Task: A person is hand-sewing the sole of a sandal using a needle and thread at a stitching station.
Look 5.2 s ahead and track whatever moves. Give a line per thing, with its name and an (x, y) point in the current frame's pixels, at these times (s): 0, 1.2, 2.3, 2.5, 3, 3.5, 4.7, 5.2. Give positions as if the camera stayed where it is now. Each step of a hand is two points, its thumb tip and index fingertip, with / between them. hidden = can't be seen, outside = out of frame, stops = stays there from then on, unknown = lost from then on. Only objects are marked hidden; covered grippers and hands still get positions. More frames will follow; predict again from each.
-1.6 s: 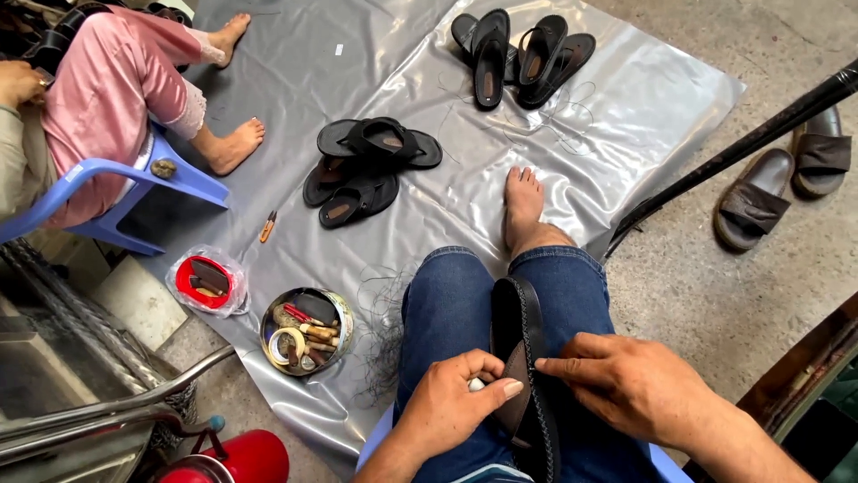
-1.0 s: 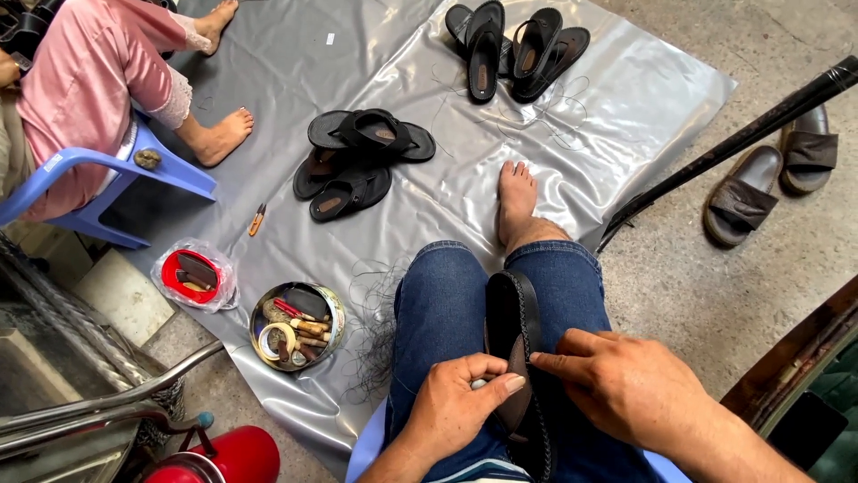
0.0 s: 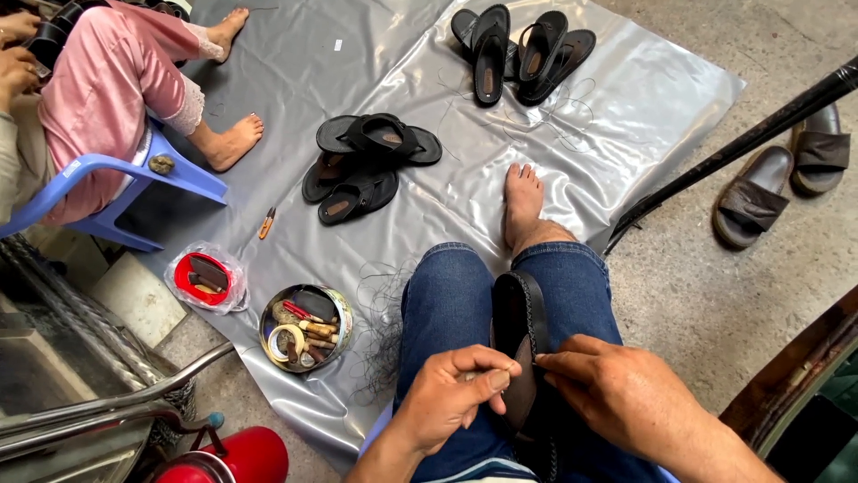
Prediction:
black sandal with brown strap: (523, 373) (532, 353) (532, 372) (529, 373) (527, 375) (530, 378) (524, 375) (525, 359)
wooden-handled stitching awl: hidden (614, 392) (741, 318) (571, 372) (585, 378) (582, 376) hidden hidden
thin sewing thread: hidden (575, 383) (585, 361) (551, 379) (492, 383) hidden hidden hidden
left hand: (506, 375)/(515, 371) (542, 374)/(548, 364) (489, 382)/(510, 337) (491, 378)/(499, 362) (448, 358)/(450, 371) (503, 358)/(524, 340) (516, 383)/(512, 379) (557, 392)/(549, 382)
right hand: (550, 382)/(536, 361) (580, 416)/(563, 337) (719, 314)/(733, 291) (567, 379)/(560, 364) (558, 370)/(551, 361) (558, 370)/(550, 359) (575, 378)/(537, 360) (582, 382)/(553, 358)

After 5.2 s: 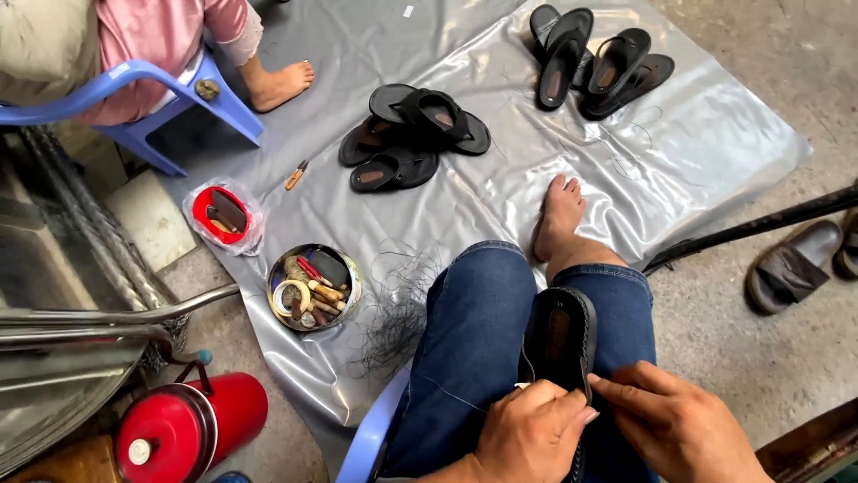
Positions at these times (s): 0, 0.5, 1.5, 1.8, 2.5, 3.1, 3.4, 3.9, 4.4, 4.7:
black sandal with brown strap: (560, 373) (560, 370) (559, 380) (561, 382) (580, 395) (564, 402) (568, 388) stops
wooden-handled stitching awl: hidden hidden hidden hidden hidden (628, 395) (594, 400) (826, 385) (635, 387) (633, 392)
thin sewing thread: hidden hidden hidden hidden (601, 381) (596, 372) (579, 390) (620, 388) (558, 366) (585, 378)
left hand: (594, 415)/(587, 403) (587, 408)/(582, 397) (530, 367)/(535, 371) (542, 370)/(542, 350) (569, 387)/(591, 358) (576, 379)/(575, 379) (576, 416)/(578, 408) (536, 383)/(554, 344) (477, 341)/(484, 367) (535, 379)/(553, 359)
right hand: (615, 409)/(590, 379) (608, 400)/(583, 378) (593, 393)/(577, 377) (590, 395)/(578, 376) (656, 408)/(615, 367) (592, 393)/(594, 400) (584, 400)/(592, 397) (775, 370)/(785, 346) (602, 379)/(593, 379) (601, 382)/(589, 375)

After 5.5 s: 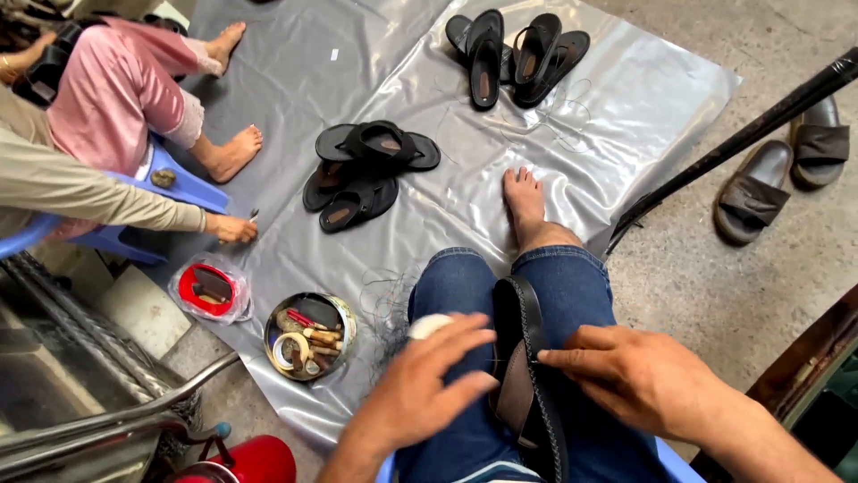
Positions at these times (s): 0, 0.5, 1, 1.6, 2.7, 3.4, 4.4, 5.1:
wooden-handled stitching awl: hidden hidden hidden hidden (627, 381) (593, 348) (600, 345) (603, 340)
thin sewing thread: (497, 361) hidden hidden hidden (566, 357) (553, 361) stops
left hand: (484, 377)/(485, 333) (524, 387)/(519, 387) (504, 387)/(509, 378) (503, 360)/(509, 350) (547, 372)/(546, 367) (552, 372)/(544, 356) (539, 368)/(540, 362) (527, 356)/(528, 355)
right hand: (574, 381)/(537, 360) (570, 379)/(536, 359) (553, 383)/(544, 372) (550, 380)/(539, 361) (589, 401)/(571, 319) (557, 347)/(565, 368) (567, 351)/(549, 322) (572, 340)/(559, 319)

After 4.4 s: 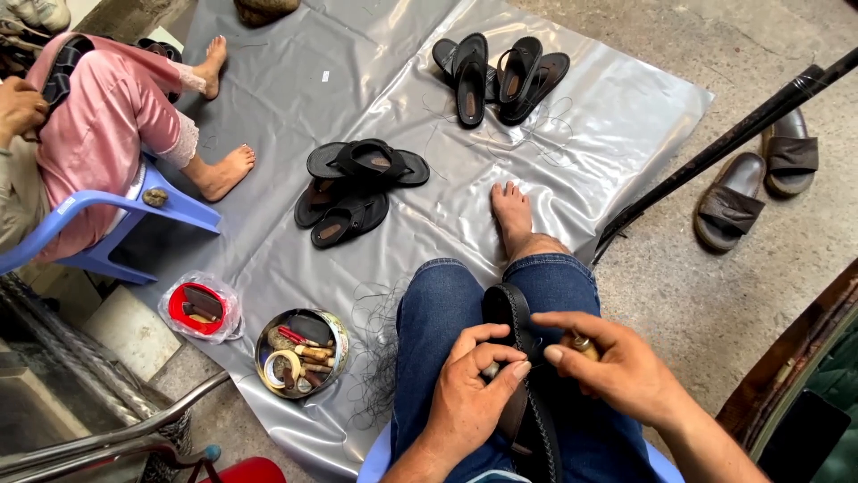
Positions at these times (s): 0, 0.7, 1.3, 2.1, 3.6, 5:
black sandal with brown strap: (523, 385) (521, 386) (517, 382) (518, 386) (517, 388) (515, 360)
wooden-handled stitching awl: (581, 345) (584, 339) (549, 367) (572, 371) (555, 365) hidden
thin sewing thread: (536, 356) (536, 354) (529, 366) (494, 372) (539, 378) hidden
left hand: (523, 368)/(523, 363) (511, 357)/(512, 356) (527, 391)/(523, 385) (478, 381)/(488, 381) (492, 385)/(493, 350) (549, 393)/(543, 372)
right hand: (549, 351)/(532, 324) (554, 340)/(541, 321) (545, 376)/(554, 370) (547, 371)/(546, 366) (590, 386)/(553, 358) (572, 379)/(543, 359)

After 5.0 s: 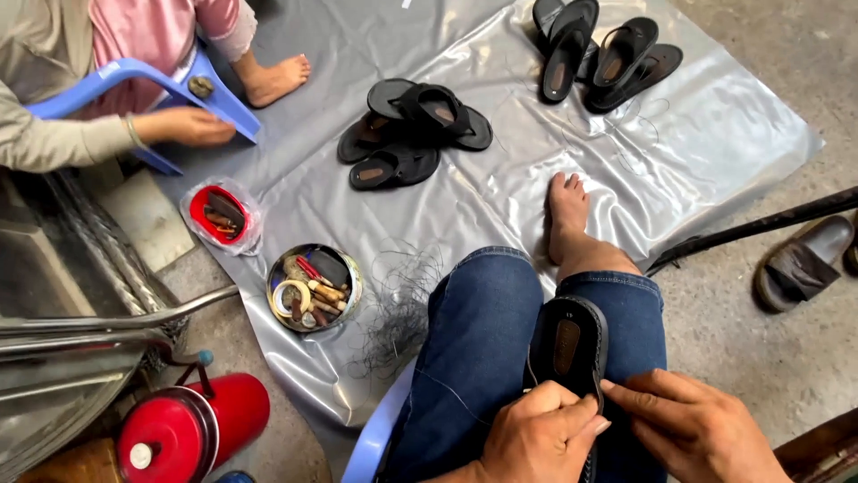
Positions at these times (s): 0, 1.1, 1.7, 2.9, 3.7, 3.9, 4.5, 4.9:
black sandal with brown strap: (570, 378) (566, 377) (564, 384) (571, 394) (583, 408) (587, 409) (579, 397) (582, 414)
wooden-handled stitching awl: hidden hidden hidden hidden (655, 423) (650, 415) (646, 417) (731, 406)
thin sewing thread: hidden hidden hidden hidden (613, 390) (608, 391) (593, 395) (634, 402)
left hand: (604, 427)/(604, 403) (581, 417)/(580, 398) (570, 412)/(570, 395) (556, 384)/(598, 366) (599, 398)/(604, 390) (593, 406)/(602, 400) (577, 420)/(585, 417) (562, 422)/(577, 392)
right hand: (628, 417)/(602, 387) (623, 420)/(591, 385) (596, 402)/(590, 386) (626, 427)/(596, 377) (620, 432)/(617, 360) (619, 407)/(609, 405) (614, 420)/(614, 425) (733, 411)/(730, 377)

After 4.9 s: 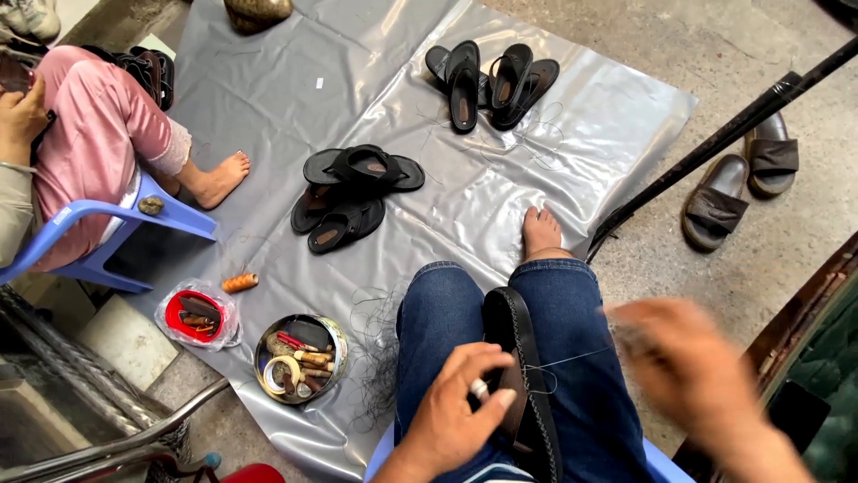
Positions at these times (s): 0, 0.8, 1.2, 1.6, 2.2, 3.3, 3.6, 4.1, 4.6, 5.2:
black sandal with brown strap: (521, 384) (531, 388) (530, 395) (530, 387) (532, 393) (524, 383) (528, 382) (537, 384) stops
wooden-handled stitching awl: (630, 337) (592, 378) (590, 383) (591, 371) hidden hidden hidden hidden (594, 367) (590, 363)
thin sewing thread: (563, 360) (504, 375) (540, 374) (540, 367) hidden (507, 383) (535, 377) (579, 369) (567, 355) (561, 373)
left hand: (508, 396)/(513, 367) (490, 360)/(512, 352) (501, 384)/(522, 354) (493, 376)/(513, 347) (519, 393)/(512, 348) (479, 396)/(483, 398) (517, 368)/(526, 359) (514, 372)/(545, 343) (552, 371)/(555, 361) (538, 401)/(539, 384)
right hand: (634, 340)/(622, 314) (561, 370)/(554, 368) (559, 374)/(550, 371) (562, 374)/(552, 364) (575, 386)/(541, 367) (555, 378)/(544, 363) (557, 381)/(543, 361) (629, 371)/(588, 331) (572, 379)/(559, 338) (661, 329)/(653, 330)

